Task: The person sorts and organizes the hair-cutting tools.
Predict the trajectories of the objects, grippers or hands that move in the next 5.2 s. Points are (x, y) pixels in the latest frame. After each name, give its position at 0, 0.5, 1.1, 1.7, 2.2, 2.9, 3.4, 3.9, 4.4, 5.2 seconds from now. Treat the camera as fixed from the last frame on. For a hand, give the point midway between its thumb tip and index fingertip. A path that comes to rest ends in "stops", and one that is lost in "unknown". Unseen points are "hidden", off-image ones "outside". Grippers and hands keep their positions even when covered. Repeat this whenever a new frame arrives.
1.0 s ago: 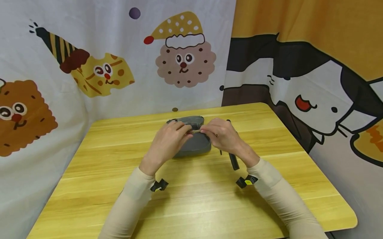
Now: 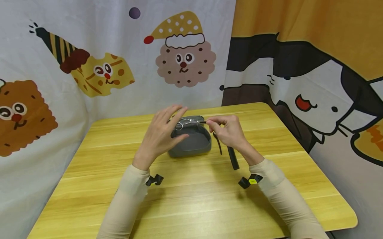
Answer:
silver hair-cutting scissors: (190, 123) (190, 123) (191, 123) (190, 123) (188, 122) (177, 120) (167, 121) (163, 125) (161, 127) (155, 128)
left hand: (189, 123) (187, 124) (185, 126) (184, 126) (182, 125) (168, 124) (162, 126) (159, 130) (158, 131) (154, 130)
right hand: (207, 123) (206, 124) (206, 124) (204, 123) (202, 121) (206, 122) (206, 129) (206, 135) (205, 138) (205, 138)

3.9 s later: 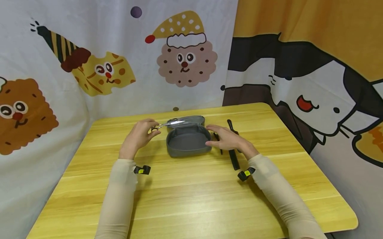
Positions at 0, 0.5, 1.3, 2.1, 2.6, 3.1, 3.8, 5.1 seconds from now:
silver hair-cutting scissors: (164, 125) (162, 127) (156, 127) (158, 125) (163, 124) (166, 123) (171, 123) (182, 123)
left hand: (160, 129) (159, 131) (154, 129) (157, 127) (160, 125) (165, 125) (170, 124) (179, 122)

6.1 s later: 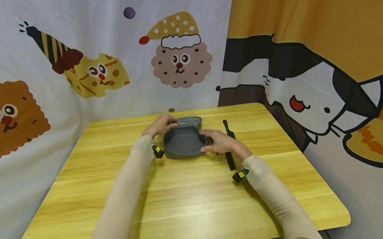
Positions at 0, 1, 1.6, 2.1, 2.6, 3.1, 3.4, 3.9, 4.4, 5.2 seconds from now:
black hair clip: (217, 154) (217, 154) (217, 154) (217, 154) (217, 154) (217, 154) (217, 154) (217, 154) (217, 154) (214, 144)
left hand: (178, 123) (174, 123) (174, 123) (171, 129) (169, 139) stops

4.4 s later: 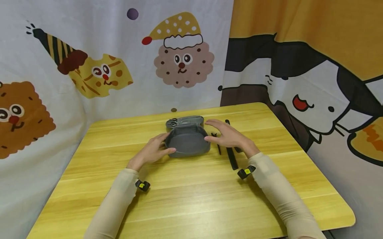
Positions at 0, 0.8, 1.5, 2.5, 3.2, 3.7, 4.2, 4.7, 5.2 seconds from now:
black hair clip: (218, 146) (216, 143) (216, 140) (216, 129) (209, 129) (203, 134) (197, 142) (195, 146) (194, 147)
left hand: (173, 140) (173, 140) (173, 140) (173, 140) (173, 139) (181, 135) (191, 143) (191, 148) (190, 149)
right hand: (206, 130) (217, 141) (222, 145) (219, 131) (210, 131) (206, 138) (201, 145) (199, 148) (199, 149)

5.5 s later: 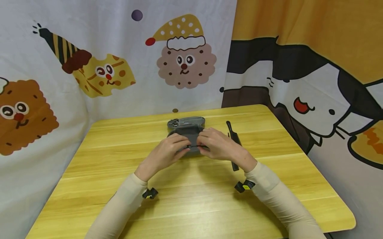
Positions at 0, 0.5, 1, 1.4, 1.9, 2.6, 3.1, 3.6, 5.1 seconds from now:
black hair clip: (196, 146) (193, 143) (187, 139) (183, 135) (180, 135) (181, 132) (185, 132) (187, 134) (189, 135)
left hand: (191, 149) (188, 146) (181, 141) (174, 138) (172, 137) (175, 133) (180, 133) (182, 134) (183, 137)
right hand: (200, 149) (195, 143) (198, 136) (204, 133) (206, 135) (205, 139) unknown

